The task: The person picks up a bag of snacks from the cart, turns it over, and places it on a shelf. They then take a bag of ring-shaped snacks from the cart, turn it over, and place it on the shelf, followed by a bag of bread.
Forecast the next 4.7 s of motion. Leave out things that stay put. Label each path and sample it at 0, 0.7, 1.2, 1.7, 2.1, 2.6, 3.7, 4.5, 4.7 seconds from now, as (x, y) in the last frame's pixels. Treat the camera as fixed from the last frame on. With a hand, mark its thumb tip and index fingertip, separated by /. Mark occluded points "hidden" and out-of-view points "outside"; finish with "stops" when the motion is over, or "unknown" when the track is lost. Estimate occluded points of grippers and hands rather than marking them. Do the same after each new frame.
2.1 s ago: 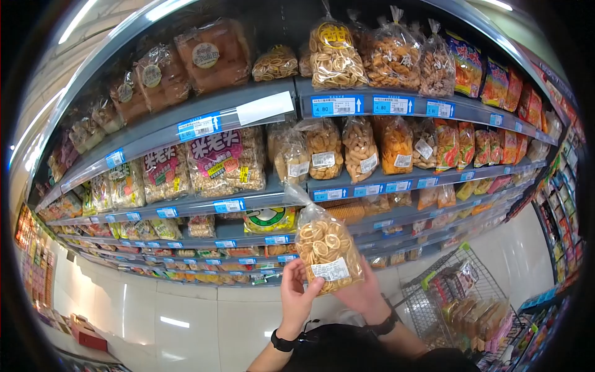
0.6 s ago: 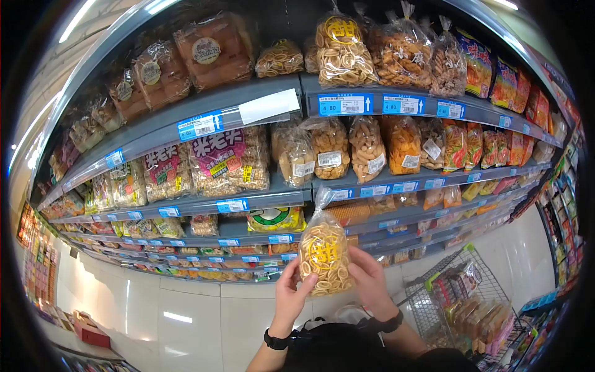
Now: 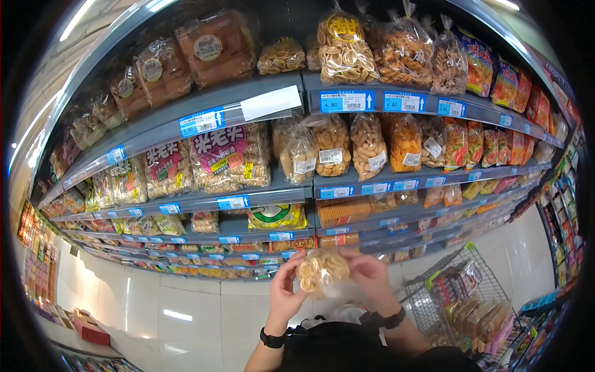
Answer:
clear bag of ring-shaped snacks with yellow label: (324, 272) (322, 276) (330, 269) (326, 259) (325, 257) (321, 256) (272, 44) (279, 39) (280, 40)
left hand: (314, 284)/(303, 260) (311, 284)/(300, 263) (300, 277)/(299, 256) (303, 277)/(309, 273) (298, 273)/(307, 272) (310, 276)/(301, 251) (257, 71)/(240, 44) (258, 47)/(247, 31) (263, 47)/(250, 32)
right hand: (348, 272)/(348, 262) (349, 277)/(347, 281) (351, 278)/(342, 257) (346, 271)/(340, 255) (344, 269)/(338, 253) (349, 274)/(336, 263) (294, 85)/(287, 39) (282, 62)/(294, 31) (277, 66)/(282, 37)

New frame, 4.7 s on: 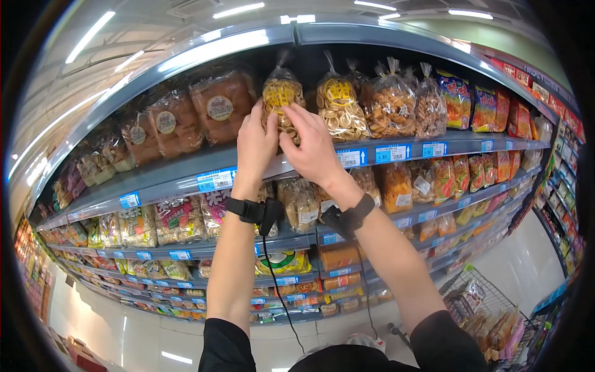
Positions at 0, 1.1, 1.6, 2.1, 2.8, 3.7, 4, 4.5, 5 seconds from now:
clear bag of ring-shaped snacks with yellow label: (283, 102) (287, 118) stops
wire shopping cart with green corners: (483, 316) (483, 316) (502, 324) (494, 337) (464, 356) outside outside outside outside
left hand: (273, 114)/(261, 99) (379, 174)/(378, 162) (454, 316)/(460, 300) (441, 340)/(450, 325) (404, 351)/(419, 342) (353, 367)/(379, 354) (345, 371)/(372, 358) outside/(375, 363) outside
right hand: (287, 135)/(290, 108) (407, 246)/(407, 235) (464, 347)/(475, 339) (458, 367)/(471, 359) outside outside outside outside outside

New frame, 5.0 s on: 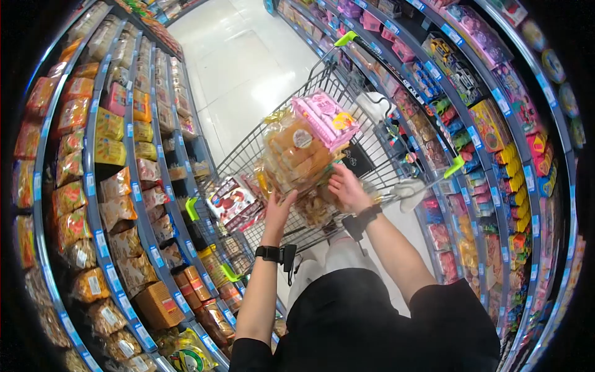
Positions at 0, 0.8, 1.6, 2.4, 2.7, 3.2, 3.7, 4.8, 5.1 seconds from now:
clear bag of bread with gold top and round label: (297, 153) (292, 155) (214, 308) outside outside outside outside outside outside
left hand: (296, 193)/(278, 189) (299, 171)/(278, 169) (229, 345)/(208, 323) outside outside outside outside outside outside
right hand: (336, 164)/(333, 167) (322, 163)/(322, 164) (233, 322)/(215, 288) outside outside outside outside outside outside

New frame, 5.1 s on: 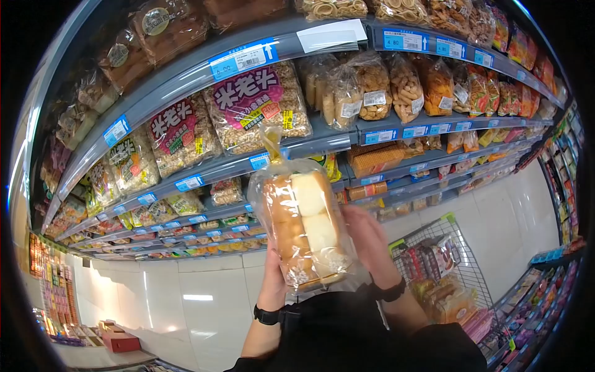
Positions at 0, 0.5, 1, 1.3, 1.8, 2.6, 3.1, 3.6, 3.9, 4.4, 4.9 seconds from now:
clear bag of bread with gold top and round label: (302, 224) (319, 222) (316, 226) (316, 219) (292, 219) (308, 223) (313, 219) (302, 216) (307, 229) (311, 228) (317, 231)
left hand: (274, 250)/(284, 226) (294, 257)/(283, 217) (295, 258)/(285, 223) (289, 250)/(265, 220) (268, 258)/(266, 224) (273, 262)/(274, 226) (267, 258)/(267, 223) (289, 261)/(267, 225) (263, 261)/(281, 233) (288, 262)/(276, 225) (294, 263)/(279, 227)
right hand: (358, 221)/(348, 200) (346, 234)/(342, 210) (346, 231)/(339, 209) (355, 218)/(342, 206) (354, 224)/(344, 209) (357, 230)/(336, 214) (359, 230)/(342, 209) (347, 237)/(343, 208) (332, 232)/(322, 220) (334, 233)/(324, 223) (339, 233)/(330, 222)

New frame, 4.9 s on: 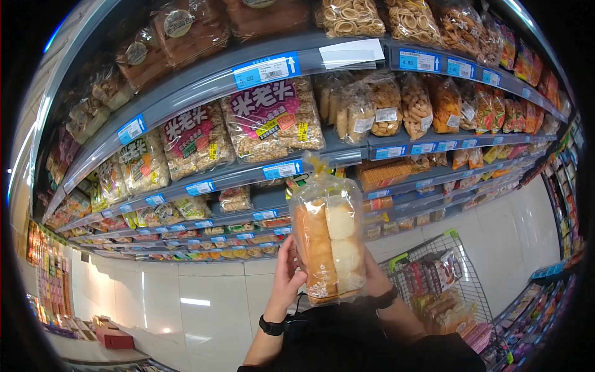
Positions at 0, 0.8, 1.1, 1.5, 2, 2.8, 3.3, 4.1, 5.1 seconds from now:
clear bag of bread with gold top and round label: (328, 241) (313, 233) (318, 233) (317, 231) (316, 230) (314, 232) (315, 244) (321, 238) (320, 240)
left hand: (305, 271)/(290, 236) (292, 264)/(280, 237) (299, 265)/(284, 237) (295, 261)/(283, 236) (292, 257)/(282, 234) (302, 270)/(286, 230) (305, 270)/(282, 230) (272, 252)/(290, 231) (272, 243)/(296, 256)
right hand: (350, 244)/(341, 233) (356, 247)/(350, 230) (354, 240)/(355, 217) (360, 227)/(350, 217) (360, 224)/(346, 214) (353, 255)/(349, 214) (357, 260)/(349, 226) (358, 237)/(355, 211) (359, 231)/(347, 252)

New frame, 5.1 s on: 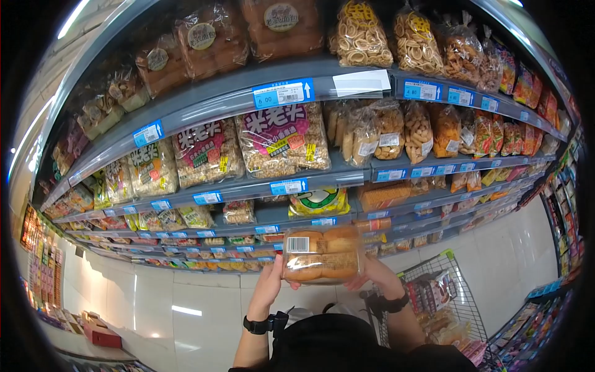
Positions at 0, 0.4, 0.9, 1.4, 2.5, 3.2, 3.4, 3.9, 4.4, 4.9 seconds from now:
clear bag of bread with gold top and round label: (322, 255) (322, 246) (321, 220) (292, 102) (281, 22) (281, 25) (282, 23) (279, 33) stops
left hand: (276, 254)/(298, 268) (285, 261)/(294, 249) (307, 267)/(292, 232) (258, 166)/(253, 155) (268, 33)/(229, 10) (261, 29)/(230, 8) (263, 27)/(234, 9) (264, 49)/(227, 22) (317, 192)/(313, 173) (396, 310)/(403, 301)
right hand: (358, 247)/(346, 267) (357, 254)/(357, 232) (362, 247)/(359, 225) (355, 154)/(356, 105) (313, 41)/(322, 24) (306, 36)/(318, 11) (307, 32)/(315, 11) (307, 71)/(317, 34) (360, 233)/(363, 219) (395, 333)/(398, 328)

